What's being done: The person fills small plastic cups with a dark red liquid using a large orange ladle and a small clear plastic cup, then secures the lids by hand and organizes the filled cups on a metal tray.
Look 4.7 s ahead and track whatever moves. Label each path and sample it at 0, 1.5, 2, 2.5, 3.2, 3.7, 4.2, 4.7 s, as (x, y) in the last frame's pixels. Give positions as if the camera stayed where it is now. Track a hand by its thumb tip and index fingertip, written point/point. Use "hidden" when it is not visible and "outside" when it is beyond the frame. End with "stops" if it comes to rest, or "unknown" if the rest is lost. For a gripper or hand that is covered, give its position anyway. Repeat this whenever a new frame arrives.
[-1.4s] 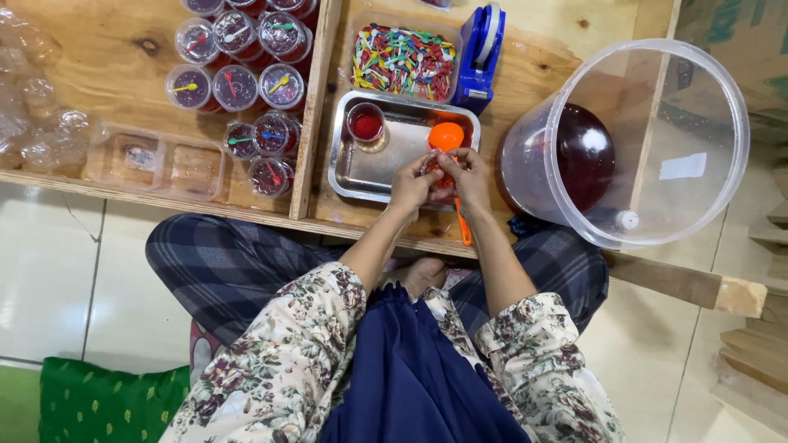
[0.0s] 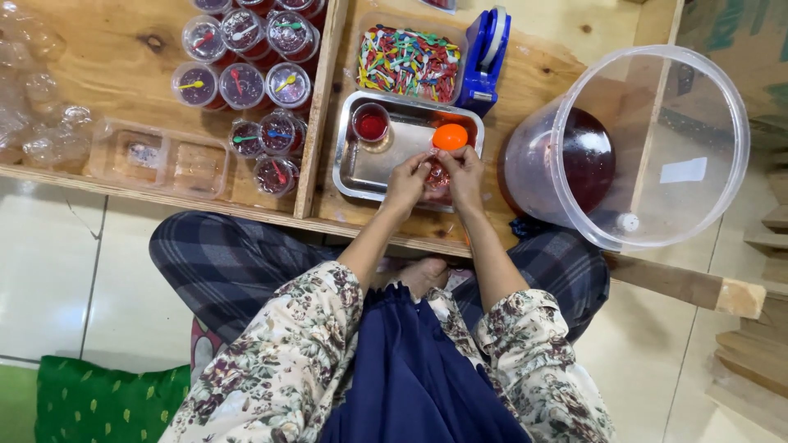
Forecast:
lidded cup of red liquid: (436, 176) (400, 145) (391, 140) (391, 125) (326, 104) (302, 86) (296, 83) (282, 84)
tiny green plastic spoon: hidden hidden hidden hidden (322, 104) (296, 81) (286, 76) hidden
left hand: (430, 165)/(432, 153) (394, 144)/(391, 122) (385, 142)/(377, 125) (384, 129)/(377, 110) (320, 115)/(309, 89) (286, 94)/(284, 76) (278, 96)/(274, 74) (250, 93)/(243, 69)
right hand: (443, 149)/(447, 153) (415, 100)/(407, 88) (411, 97)/(399, 87) (418, 81)/(414, 67) (334, 111)/(332, 98) (318, 91)/(310, 75) (306, 90)/(299, 72) (265, 75)/(253, 62)

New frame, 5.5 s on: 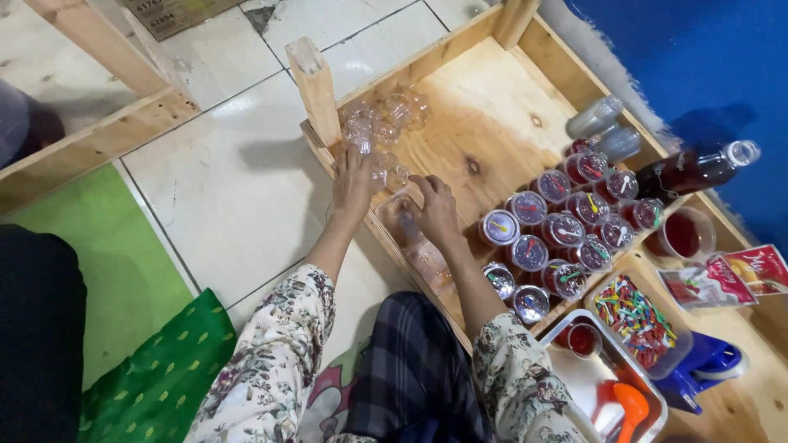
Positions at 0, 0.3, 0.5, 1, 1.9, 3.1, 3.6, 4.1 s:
bunch of clear plastic cups and lids: (382, 171) (379, 165) (380, 164) (378, 171) (380, 173) (516, 275) outside (584, 412)
left hand: (376, 183)/(371, 156) (370, 168)/(376, 138) (367, 158)/(380, 139) (368, 155)/(386, 153) (361, 167)/(382, 145) (477, 256)/(515, 240) (566, 432)/(612, 436) (543, 411)/(576, 414)
right hand: (404, 203)/(410, 178) (383, 194)/(393, 157) (378, 194)/(383, 155) (378, 193)/(378, 160) (385, 197)/(384, 160) (502, 306)/(524, 269) outside (562, 434)/(609, 420)

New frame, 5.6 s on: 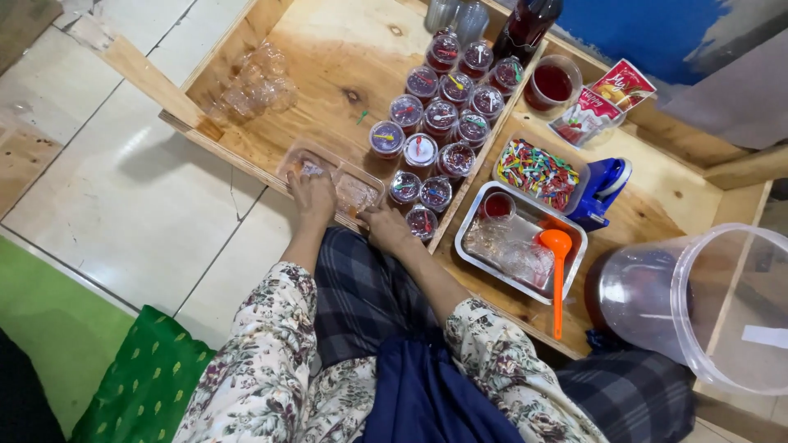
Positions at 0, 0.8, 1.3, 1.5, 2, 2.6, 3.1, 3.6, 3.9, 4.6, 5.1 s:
tiny green plastic spoon: (362, 117) (362, 117) (354, 118) (351, 118) hidden hidden (471, 173) stops
bunch of clear plastic cups and lids: (510, 251) (510, 251) (510, 251) (510, 251) (510, 251) (510, 251) (528, 263) (527, 269) (518, 267) (510, 268) (485, 248)
small empty clear plastic cup: hidden hidden hidden hidden hidden hidden hidden hidden hidden (608, 279) (568, 288)
left hand: (329, 184)/(325, 183) (360, 136)/(355, 132) (356, 132)/(353, 136) (350, 127)/(344, 131) (442, 166)/(437, 159) (472, 177)/(474, 172) (517, 267)/(523, 254) (511, 271)/(522, 256) (501, 270)/(508, 256) (506, 270)/(508, 263) (595, 286)/(576, 263)
right hand: (359, 226)/(359, 217) (368, 128)/(372, 123) (365, 122)/(366, 121) (376, 123)/(373, 112) (468, 155)/(464, 146) (542, 232)/(539, 225) (537, 278)/(555, 257) (541, 284)/(559, 264) (544, 285)/(547, 259) (601, 281)/(611, 268) (585, 285)/(581, 276)

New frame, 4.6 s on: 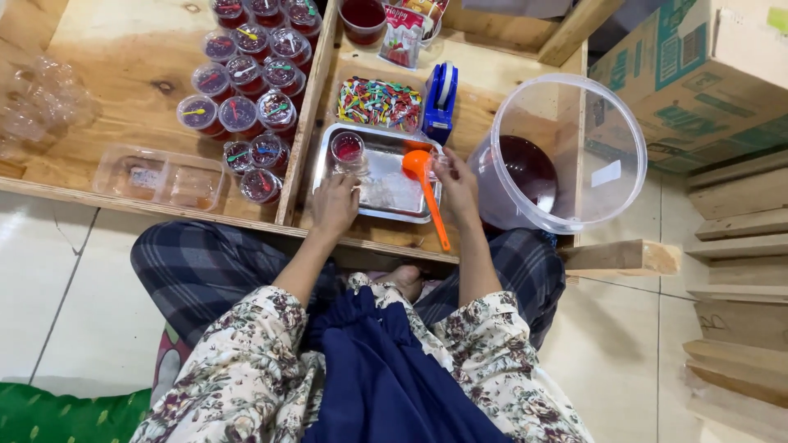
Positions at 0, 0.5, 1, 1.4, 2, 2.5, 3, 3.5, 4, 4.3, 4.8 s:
orange ladle: (427, 191) (427, 191) (418, 177) (466, 175) (503, 191) (538, 162) (506, 175) (502, 179) (502, 154) (534, 170) (499, 180)
bunch of clear plastic cups and lids: (373, 192) (347, 183) stops
small empty clear plastic cup: (440, 161) (407, 182) (387, 170) (387, 157) (410, 186) (410, 188) (412, 187) (415, 188) (411, 191) (406, 191) (411, 196)
left hand: (357, 191)/(357, 184) (418, 168)/(404, 157) (394, 160)/(385, 151) (388, 138)/(382, 142) (398, 148)/(414, 164) (397, 147)/(413, 166) (401, 150)/(418, 169) (404, 153)/(420, 171) (399, 154)/(414, 172) (395, 156)/(411, 173) (402, 158)/(416, 177)
right hand: (431, 164)/(440, 151) (422, 174)/(419, 168) (432, 207)/(434, 198) (476, 217)/(487, 199) (511, 187)/(512, 188) (554, 170)/(553, 174) (535, 176)/(533, 179) (520, 184)/(519, 186) (521, 157)/(517, 159) (553, 172)/(551, 177) (514, 178)/(513, 181)

